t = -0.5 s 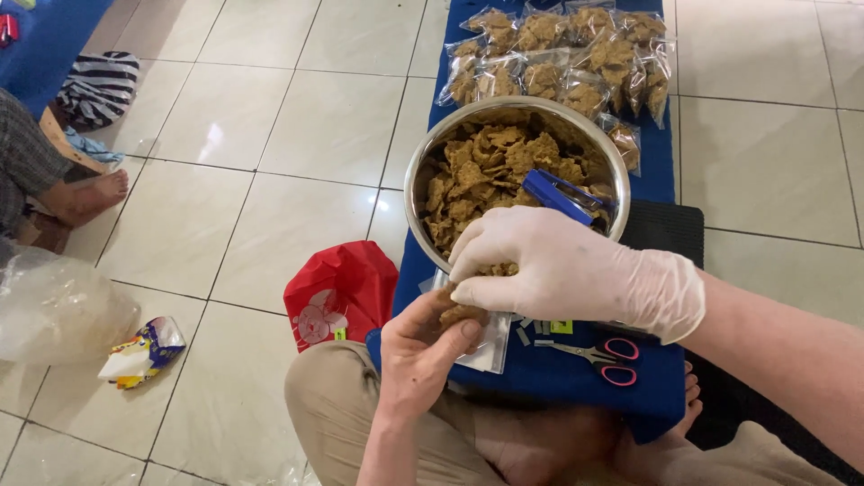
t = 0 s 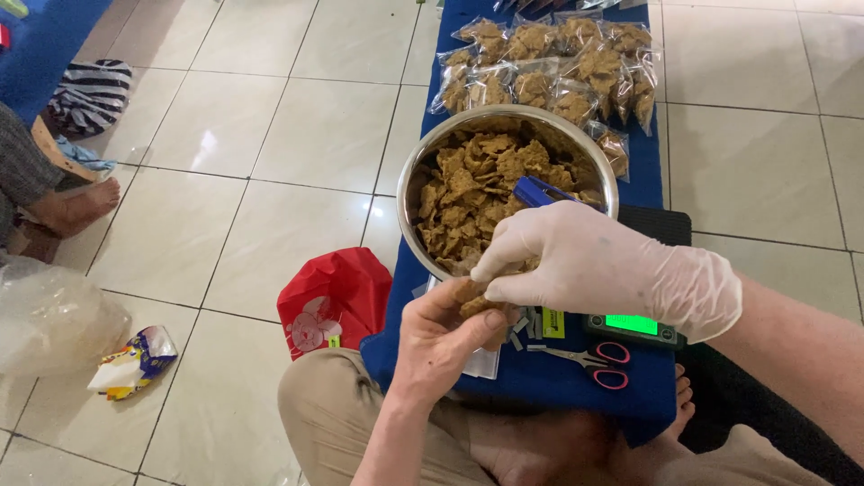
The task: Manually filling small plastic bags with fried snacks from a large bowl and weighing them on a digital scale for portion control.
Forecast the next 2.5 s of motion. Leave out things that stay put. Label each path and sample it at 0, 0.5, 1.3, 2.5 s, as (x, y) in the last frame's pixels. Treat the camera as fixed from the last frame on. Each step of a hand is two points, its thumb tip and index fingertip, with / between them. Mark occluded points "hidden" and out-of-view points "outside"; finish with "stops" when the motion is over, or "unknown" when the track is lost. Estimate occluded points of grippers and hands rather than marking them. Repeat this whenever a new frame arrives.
small clear bag of fried snacks: (479, 302) (526, 306) (553, 334) (648, 253)
left hand: (497, 318)/(496, 290) (539, 336)/(532, 283) (544, 331)/(542, 300) (502, 314)/(502, 294)
right hand: (501, 296)/(482, 287) (540, 281)/(525, 275) (560, 309)/(547, 228) (702, 246)/(691, 257)

